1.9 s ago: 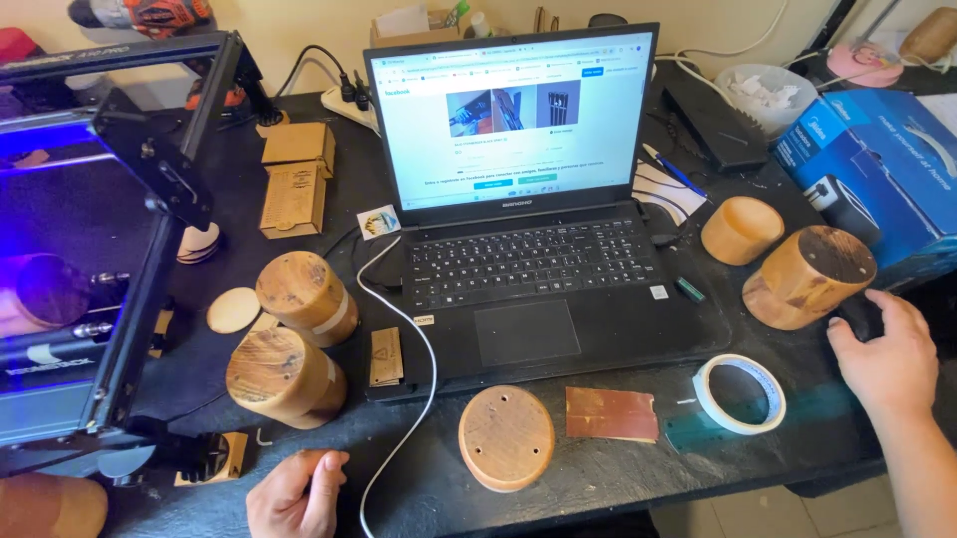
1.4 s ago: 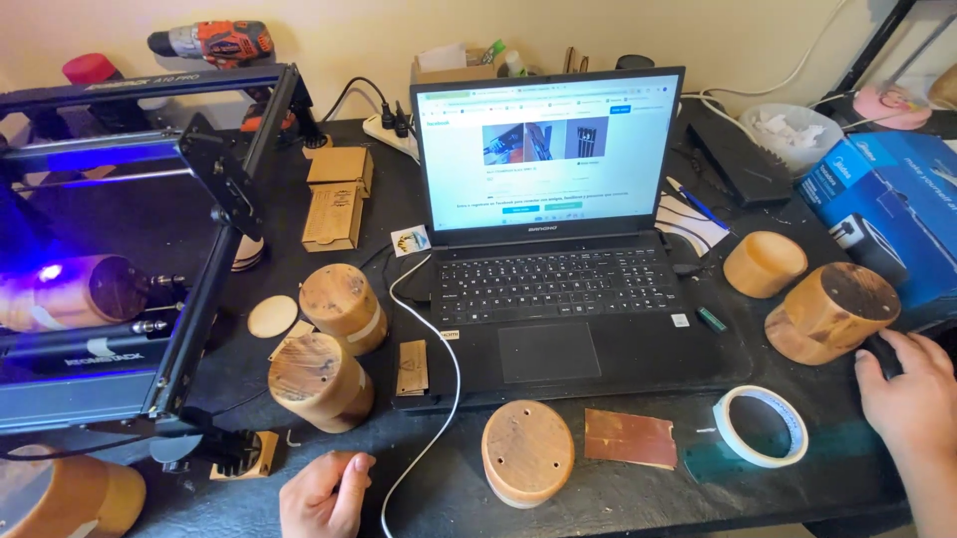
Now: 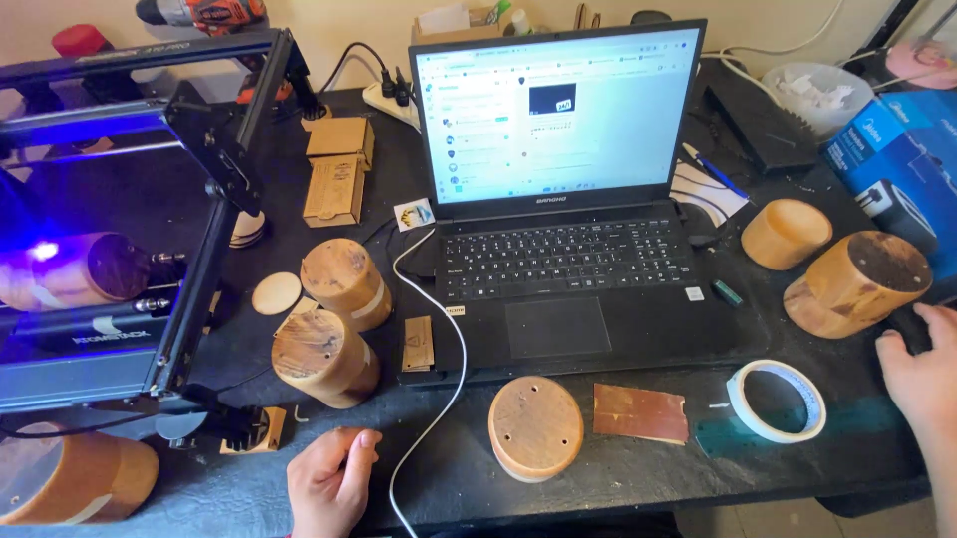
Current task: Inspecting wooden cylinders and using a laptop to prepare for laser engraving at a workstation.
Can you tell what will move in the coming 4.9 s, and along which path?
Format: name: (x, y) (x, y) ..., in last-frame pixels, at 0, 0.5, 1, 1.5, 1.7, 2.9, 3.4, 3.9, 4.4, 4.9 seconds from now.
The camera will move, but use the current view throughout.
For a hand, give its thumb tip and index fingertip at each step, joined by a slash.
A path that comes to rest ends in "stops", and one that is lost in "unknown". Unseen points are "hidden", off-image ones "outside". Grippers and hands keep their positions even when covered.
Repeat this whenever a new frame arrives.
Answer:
taped wooden cylinder with dark end: (72, 478) (72, 478) (72, 478) (72, 478) (72, 478) (72, 478) (32, 490) outside (234, 496) (259, 469)
taped light wooden cylinder with engraved logo: (535, 429) (535, 429) (535, 429) (535, 429) (535, 429) (535, 429) (535, 429) (535, 429) (535, 429) (564, 445)
black computer mouse: (911, 329) (915, 330) (914, 332) (916, 330) (915, 334) hidden hidden hidden (833, 400) (833, 400)
left hand: (367, 434)/(378, 440) (366, 435)/(379, 442) (367, 436)/(380, 443) (364, 433)/(374, 438) (362, 431)/(373, 437) outside (113, 477)/outside outside/(236, 510) (296, 517)/(161, 481) (313, 502)/(187, 462)

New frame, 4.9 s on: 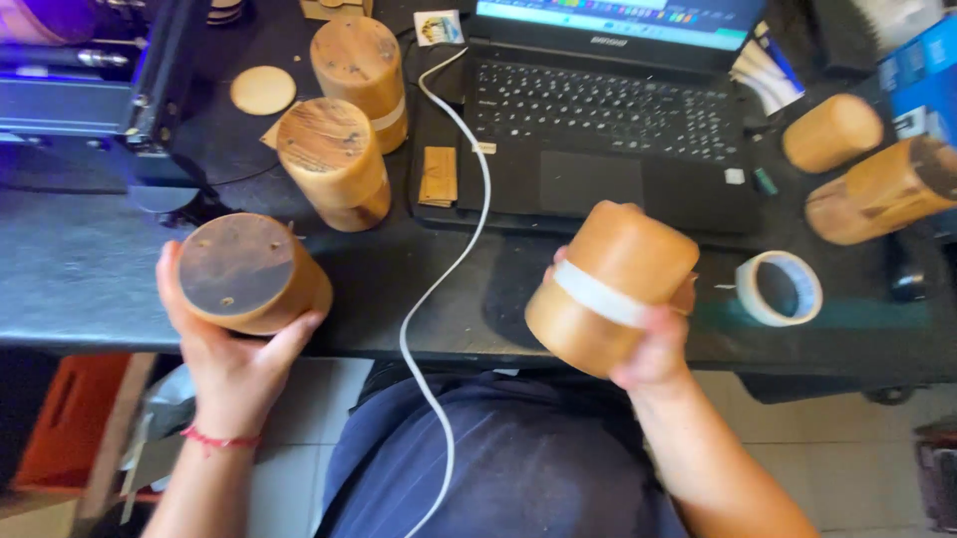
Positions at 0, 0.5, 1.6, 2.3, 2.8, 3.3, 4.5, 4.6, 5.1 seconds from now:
taped wooden cylinder with dark end: (254, 278) (252, 277) (252, 277) (252, 277) (260, 274) (267, 277) (229, 175) (230, 93) outside
taped light wooden cylinder with engraved logo: (612, 290) (589, 275) (576, 313) (519, 317) (582, 263) (589, 264) (553, 253) stops
left hand: (314, 321)/(166, 254) (547, 438)/(487, 263) (579, 417)/(584, 310) (472, 457)/(436, 255) (299, 321)/(235, 210) (300, 328)/(252, 213) (286, 270)/(176, 39) (293, 176)/outside outside
right hand: (643, 314)/(615, 217) (651, 295)/(611, 230) (674, 304)/(607, 204) (501, 411)/(507, 305) (558, 331)/(573, 251) (571, 325)/(581, 247) (525, 312)/(550, 237) (524, 312)/(555, 231) (527, 310)/(558, 233)

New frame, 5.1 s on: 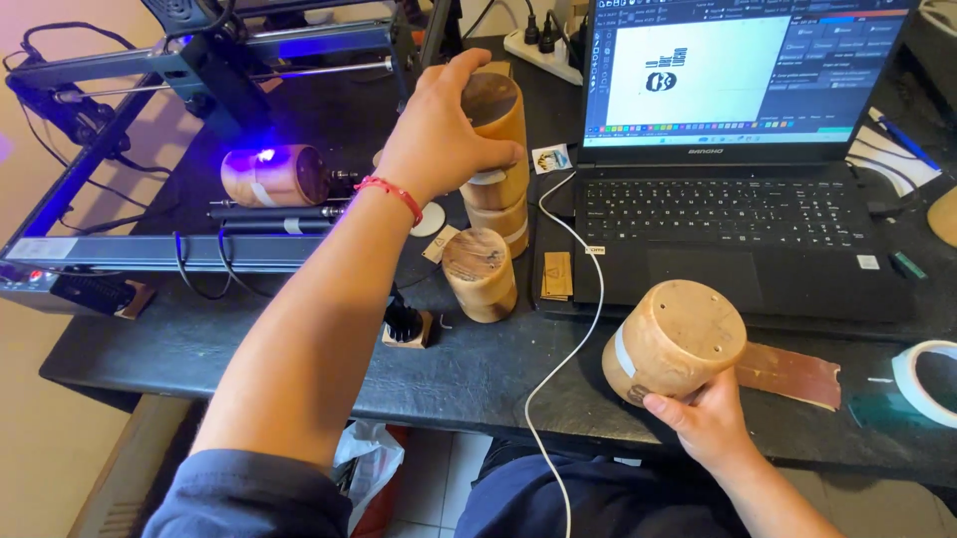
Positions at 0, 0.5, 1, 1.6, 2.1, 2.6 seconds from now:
taped light wooden cylinder with engraved logo: (673, 344) (667, 348) (663, 352) (614, 331) (466, 218) (464, 218)
left hand: (520, 154)/(486, 55) (524, 160)/(489, 67) (587, 289)/(552, 196) (661, 397)/(608, 277) (507, 246)/(430, 176) (500, 250)/(423, 180)
right hand: (649, 396)/(675, 324) (644, 401)/(670, 326) (642, 407)/(667, 332) (654, 439)/(682, 318) (682, 398)/(665, 312) (684, 386)/(656, 319)

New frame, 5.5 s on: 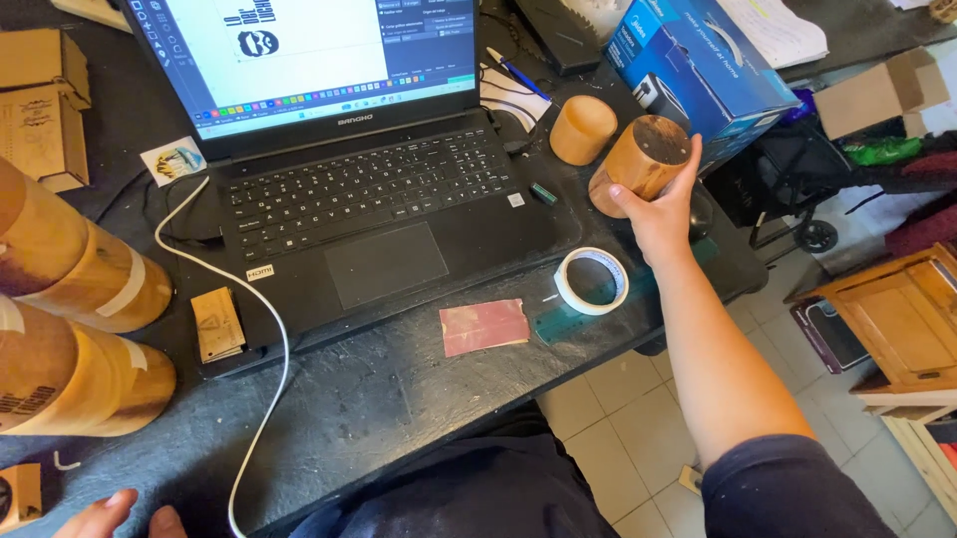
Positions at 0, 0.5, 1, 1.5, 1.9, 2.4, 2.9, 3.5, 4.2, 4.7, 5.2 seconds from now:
wooden container half with dark drilled end: (652, 152) (649, 153) (696, 184) (495, 389) (508, 446) (503, 480) outside outside outside outside outside
lighter wooden container half: (618, 188) (616, 188) (627, 238) (414, 479) (389, 515) (382, 478) (320, 484) (323, 459) (287, 497) (348, 456) (295, 460)
right hand: (611, 182)/(693, 133) (608, 185)/(690, 134) (678, 248)/(673, 183) (528, 417)/(500, 360) (507, 434)/(463, 397) (524, 421)/(463, 404) (438, 509)/(413, 523) outside outside/(377, 443) (457, 506)/(356, 462) (429, 531)/(375, 459)

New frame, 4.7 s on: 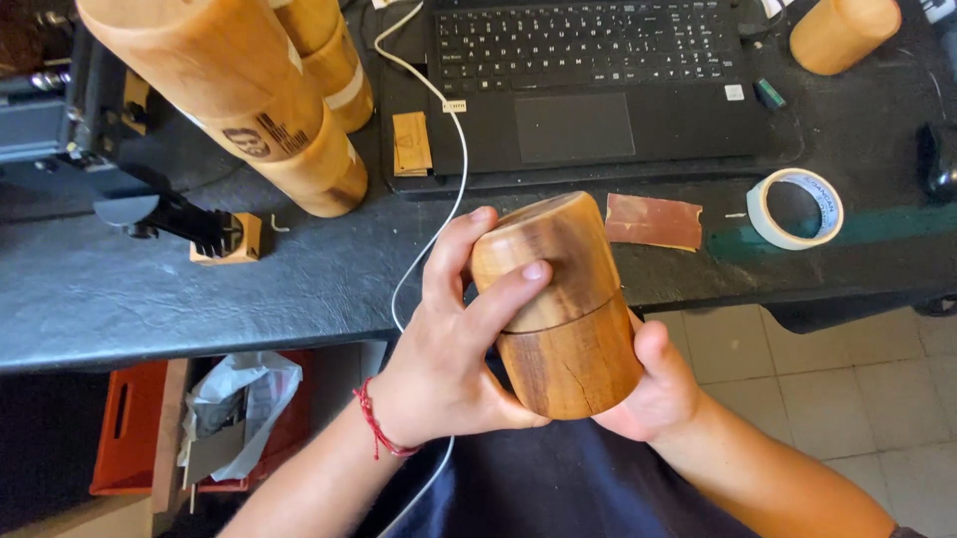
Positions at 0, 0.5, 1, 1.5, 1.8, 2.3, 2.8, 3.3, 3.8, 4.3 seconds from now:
wooden container half with dark drilled end: (571, 359) (552, 355) (566, 346) (578, 329) (587, 333) (556, 345) (550, 381) (553, 388) (575, 362) (576, 348)
lighter wooden container half: (547, 259) (506, 241) (377, 287) (299, 318) (295, 289) stops
left hand: (575, 413)/(540, 273) (501, 298)/(468, 209) (372, 325)/(317, 246) (266, 314)/(270, 287) (249, 293)/(258, 270) (514, 458)/(479, 306) (547, 424)/(543, 355) (555, 431)/(545, 364) (542, 399)/(515, 323) (545, 404)/(528, 255)
right hand: (650, 332)/(534, 279) (608, 348)/(552, 283) (638, 340)/(559, 260) (649, 334)/(582, 262) (662, 341)/(591, 267) (620, 344)/(562, 291) (575, 374)/(567, 348) (571, 333)/(584, 367) (583, 400)/(635, 315) (661, 347)/(642, 311)

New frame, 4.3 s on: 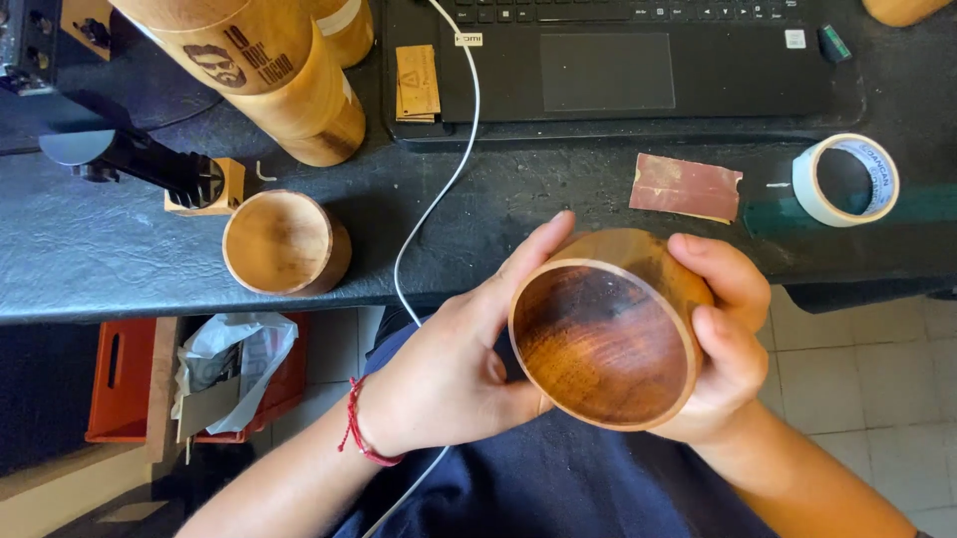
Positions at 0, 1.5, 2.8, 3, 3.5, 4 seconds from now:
wooden container half with dark drilled end: (610, 329) (613, 288) (578, 204) (580, 206) (577, 202) (547, 209)
left hand: (570, 390)/(562, 218) (560, 391)/(563, 221) (358, 357)/(368, 351) (438, 370)/(448, 362) (578, 245)/(556, 127) (550, 235)/(529, 126)
right hand: (707, 332)/(690, 290) (570, 371)/(699, 243) (620, 205)/(597, 168) (621, 207)/(598, 170) (640, 189)/(584, 174) (591, 220)/(557, 197)

